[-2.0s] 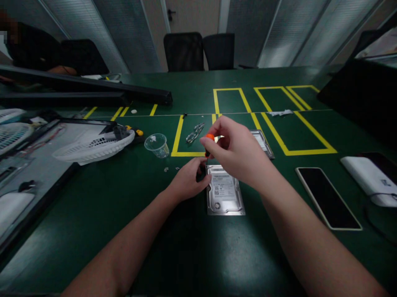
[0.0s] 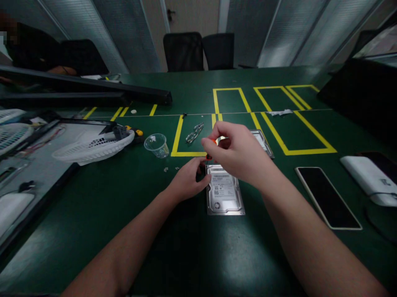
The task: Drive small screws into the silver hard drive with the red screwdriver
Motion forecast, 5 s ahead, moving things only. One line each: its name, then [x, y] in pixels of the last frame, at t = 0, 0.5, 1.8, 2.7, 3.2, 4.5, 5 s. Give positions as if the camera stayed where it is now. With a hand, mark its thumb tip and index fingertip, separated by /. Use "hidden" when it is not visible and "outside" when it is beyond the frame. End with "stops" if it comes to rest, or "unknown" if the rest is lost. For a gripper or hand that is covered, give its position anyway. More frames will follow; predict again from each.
right hand: [203, 141]/[213, 148] [198, 139]/[199, 151] [201, 138]/[202, 145] [201, 136]/[199, 144] [201, 140]/[201, 147] [198, 138]/[199, 149] [200, 142]/[206, 145]

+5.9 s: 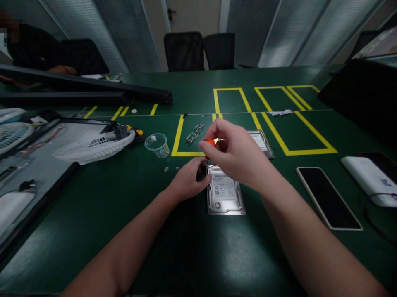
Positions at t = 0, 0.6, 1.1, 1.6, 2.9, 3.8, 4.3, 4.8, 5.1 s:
right hand: [202, 144]/[206, 145] [201, 138]/[202, 145] [198, 143]/[201, 151] [201, 140]/[207, 144] [199, 142]/[202, 151] [200, 139]/[200, 148] [201, 141]/[212, 144] [199, 137]/[202, 150] [203, 136]/[205, 146]

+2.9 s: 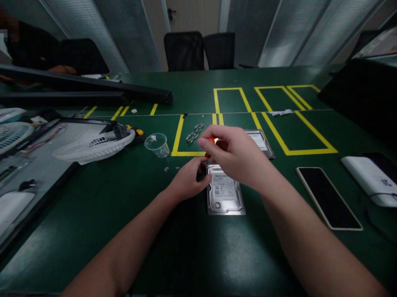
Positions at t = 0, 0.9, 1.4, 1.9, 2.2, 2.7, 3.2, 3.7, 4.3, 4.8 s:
right hand: [199, 141]/[202, 150] [200, 138]/[200, 148] [201, 141]/[212, 143] [199, 137]/[202, 150] [203, 135]/[205, 145] [198, 141]/[203, 152] [200, 138]/[205, 146] [203, 143]/[203, 150] [202, 137]/[203, 146] [200, 143]/[201, 151]

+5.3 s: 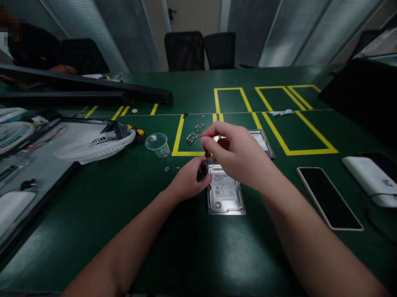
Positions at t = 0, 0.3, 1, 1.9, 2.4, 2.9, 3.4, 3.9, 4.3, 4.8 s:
right hand: [202, 140]/[203, 145] [203, 145]/[203, 148] [201, 145]/[206, 148] [203, 144]/[207, 146] [199, 140]/[198, 148] [201, 145]/[206, 148] [200, 139]/[198, 149] [199, 149]/[202, 150] [201, 139]/[196, 148] [203, 144]/[206, 145]

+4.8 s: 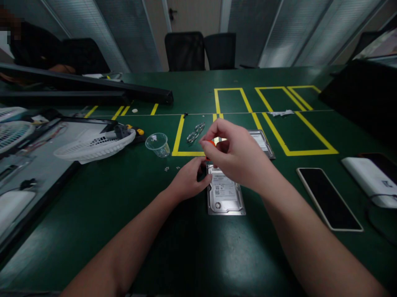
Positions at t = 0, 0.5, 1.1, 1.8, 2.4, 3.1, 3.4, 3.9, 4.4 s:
red and black screwdriver: [208, 153] [207, 151] [208, 153] [209, 150] [209, 149] [209, 147] stops
left hand: [211, 175]/[209, 167] [210, 175]/[209, 168] [210, 175]/[209, 167] [210, 175]/[209, 166] [210, 175]/[209, 167] [205, 165]/[209, 166] stops
right hand: [203, 144]/[206, 145] [206, 135]/[199, 142] [198, 142]/[202, 151] [201, 141]/[201, 143] [204, 142]/[202, 140] [204, 140]/[202, 139] stops

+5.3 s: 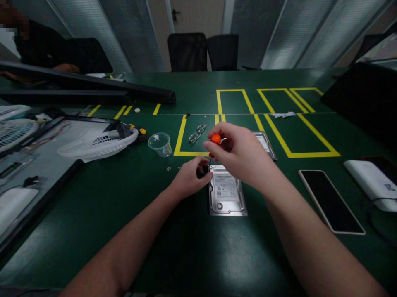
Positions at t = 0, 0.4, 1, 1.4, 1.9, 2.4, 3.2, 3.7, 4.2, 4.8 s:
right hand: [207, 143]/[207, 144] [208, 140]/[217, 141] [210, 133]/[219, 143] [206, 135]/[210, 148] [214, 136]/[222, 142] [213, 132]/[205, 140] [213, 133]/[209, 143] [212, 138]/[219, 141] [217, 129]/[210, 138] [214, 140]/[213, 146]

